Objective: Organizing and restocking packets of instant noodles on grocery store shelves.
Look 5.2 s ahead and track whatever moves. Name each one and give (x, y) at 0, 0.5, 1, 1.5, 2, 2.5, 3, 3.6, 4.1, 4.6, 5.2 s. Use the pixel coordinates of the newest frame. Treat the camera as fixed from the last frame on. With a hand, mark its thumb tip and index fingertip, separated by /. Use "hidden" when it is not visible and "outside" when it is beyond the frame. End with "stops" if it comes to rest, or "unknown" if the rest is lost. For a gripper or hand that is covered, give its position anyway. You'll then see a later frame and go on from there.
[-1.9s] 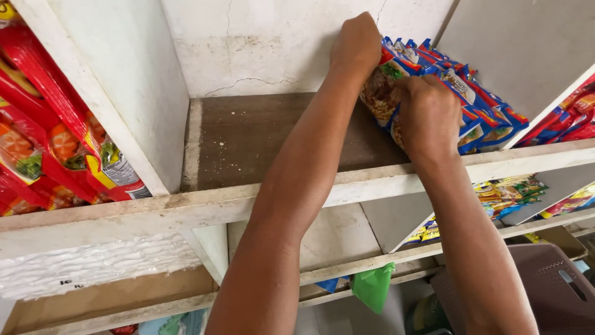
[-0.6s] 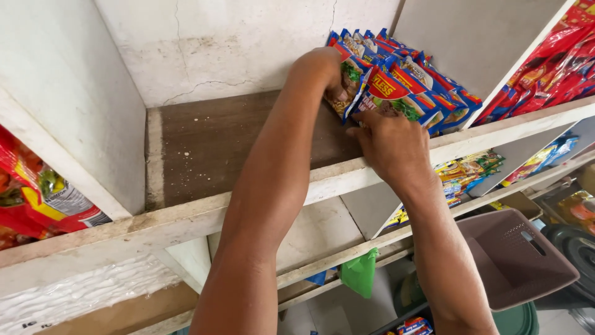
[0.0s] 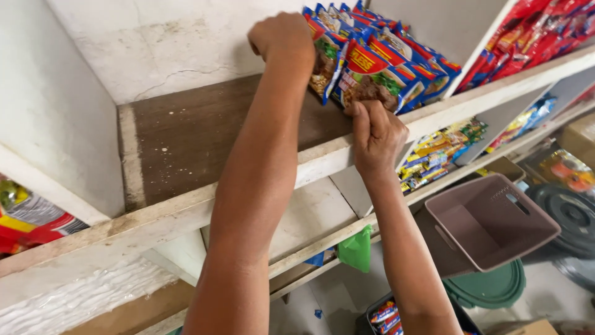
right hand: (359, 102)/(355, 111) (258, 217)/(256, 204) (248, 280)/(236, 285) (463, 295)/(464, 279) outside outside outside outside outside outside outside

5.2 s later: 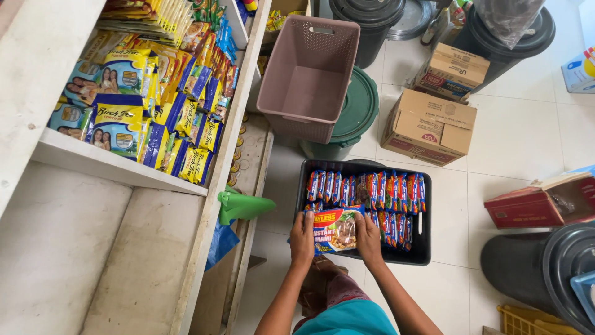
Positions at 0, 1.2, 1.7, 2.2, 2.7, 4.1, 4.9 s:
blue instant noodle packet: (335, 230) (335, 233) (333, 231) (330, 240) (265, 250) outside outside
left hand: (308, 213)/(312, 218) (310, 217)/(313, 224) (306, 217)/(309, 221) (305, 230)/(307, 227) (208, 255)/(217, 251) outside outside
right hand: (358, 216)/(352, 223) (356, 212)/(352, 221) (353, 208)/(348, 218) (354, 214)/(350, 224) (306, 234)/(310, 193) outside outside

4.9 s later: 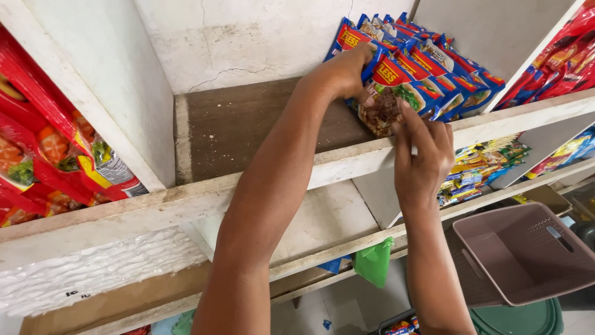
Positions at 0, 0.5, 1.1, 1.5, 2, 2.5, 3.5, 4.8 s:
left hand: (373, 103)/(373, 54) (376, 123)/(363, 107) (380, 124)/(366, 113) (382, 120)/(365, 112) (380, 120)/(363, 114) (526, 130)/(528, 131) outside (411, 313)/(407, 299)
right hand: (398, 121)/(403, 105) (404, 135)/(414, 129) (415, 141)/(422, 137) (417, 142)/(424, 139) (416, 146)/(422, 143) (384, 314)/(383, 310) outside outside

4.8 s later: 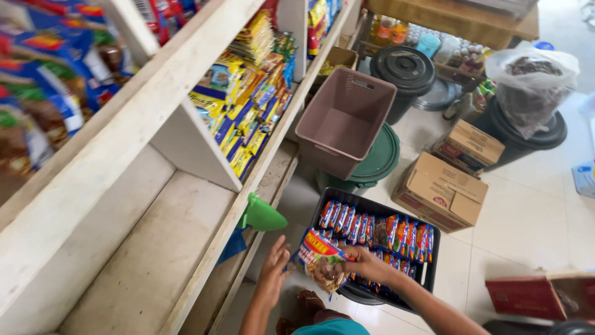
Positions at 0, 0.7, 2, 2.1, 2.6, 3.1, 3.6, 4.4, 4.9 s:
blue instant noodle packet: (323, 262) (281, 255) (258, 274) (255, 274) (256, 267) (254, 260) (78, 212) outside outside
left hand: (287, 251)/(283, 239) (253, 253)/(253, 253) (216, 269)/(224, 269) (209, 271)/(221, 272) (212, 268)/(219, 269) (224, 279)/(223, 289) outside outside outside
right hand: (338, 269)/(329, 261) (288, 264)/(285, 247) (275, 246)/(271, 249) (273, 242)/(274, 250) (277, 239)/(275, 249) (273, 230)/(271, 236) (166, 234)/(151, 247) outside outside

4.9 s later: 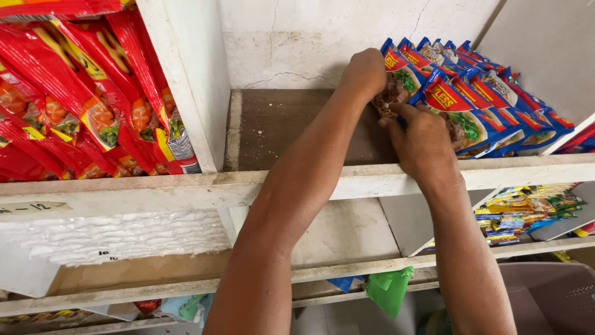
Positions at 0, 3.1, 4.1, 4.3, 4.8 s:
blue instant noodle packet: (398, 82) (384, 105) stops
left hand: (377, 73)/(376, 69) (340, 48)/(344, 35) (417, 323)/(421, 323) outside outside

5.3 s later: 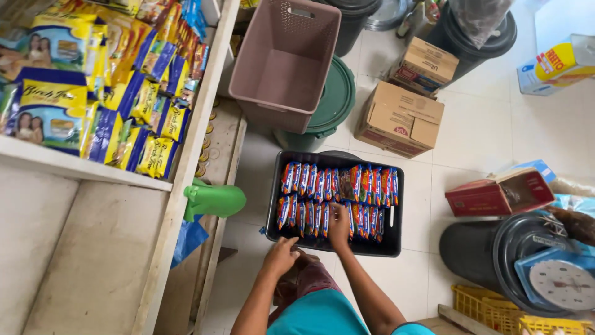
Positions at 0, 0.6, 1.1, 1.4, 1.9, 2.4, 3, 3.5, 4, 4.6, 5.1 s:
blue instant noodle packet: (351, 182) (353, 184) (344, 185) (331, 206) (320, 215) (304, 207) (275, 224) (263, 227) (251, 244) (156, 293) outside
left hand: (297, 252)/(296, 236) (296, 253)/(295, 243) (296, 244)/(294, 233) (298, 218)/(290, 204) (307, 215)/(303, 208) (281, 206)/(278, 211) (240, 223)/(240, 219) (229, 231)/(236, 226) (214, 257)/(218, 249) outside unknown
right hand: (329, 210)/(331, 204) (346, 197)/(359, 198) (347, 190)/(351, 194) (340, 209)/(337, 209) (334, 204)/(328, 201) (326, 188)/(323, 202) (293, 197)/(292, 211) (279, 199)/(276, 210) (261, 220)/(258, 218) (201, 230)/(188, 220) outside

